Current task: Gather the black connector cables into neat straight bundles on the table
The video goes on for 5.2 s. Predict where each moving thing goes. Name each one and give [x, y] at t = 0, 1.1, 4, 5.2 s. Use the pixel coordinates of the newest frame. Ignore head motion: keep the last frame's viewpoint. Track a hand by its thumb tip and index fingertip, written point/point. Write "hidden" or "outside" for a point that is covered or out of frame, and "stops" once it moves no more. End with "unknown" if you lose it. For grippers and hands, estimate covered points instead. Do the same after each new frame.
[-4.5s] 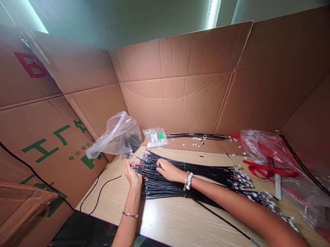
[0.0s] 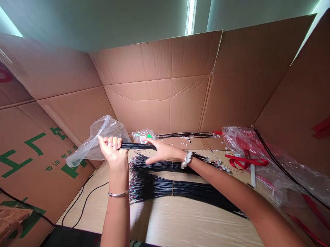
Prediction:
handful of loose black connector cables: [160, 148] [175, 151] [216, 162] [233, 163]
left hand: [95, 137]/[103, 144] [156, 159]/[156, 150] [171, 154]/[171, 154] [174, 160]/[171, 161]
right hand: [149, 162]/[143, 143] [165, 152]/[166, 152] [176, 157]/[178, 159] [181, 154]/[180, 155]

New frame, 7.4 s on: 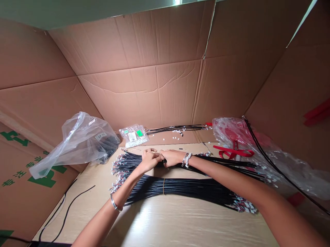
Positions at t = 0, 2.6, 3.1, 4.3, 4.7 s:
handful of loose black connector cables: [216, 161] [181, 158] [171, 154] hidden hidden
right hand: [166, 166]/[162, 158] [181, 158]/[182, 161] [166, 159]/[168, 162] [161, 161]/[160, 160] [166, 159]/[168, 158]

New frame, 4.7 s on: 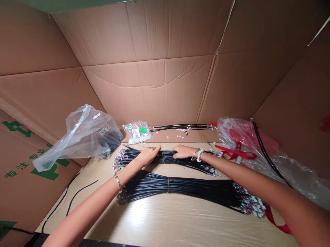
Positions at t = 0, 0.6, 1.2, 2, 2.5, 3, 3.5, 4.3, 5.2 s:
black cable bundle with white tie: [162, 157] [163, 157] [163, 157] [168, 158] [165, 157] [164, 158] [163, 164] stops
black cable bundle with yellow band: [168, 185] [168, 185] [168, 185] [168, 185] [168, 185] [168, 185] [168, 185] [166, 184] [157, 189]
left hand: [157, 154]/[158, 152] [156, 154]/[158, 153] [155, 154]/[159, 153] [167, 153]/[167, 155] [159, 165]/[160, 153] [155, 164]/[158, 155] [130, 185]/[128, 167] [140, 198]/[151, 177] [124, 205]/[114, 191]
right hand: [171, 157]/[172, 156] [184, 157]/[178, 154] [184, 156]/[180, 155] [173, 156]/[174, 157] [175, 166]/[169, 152] unknown

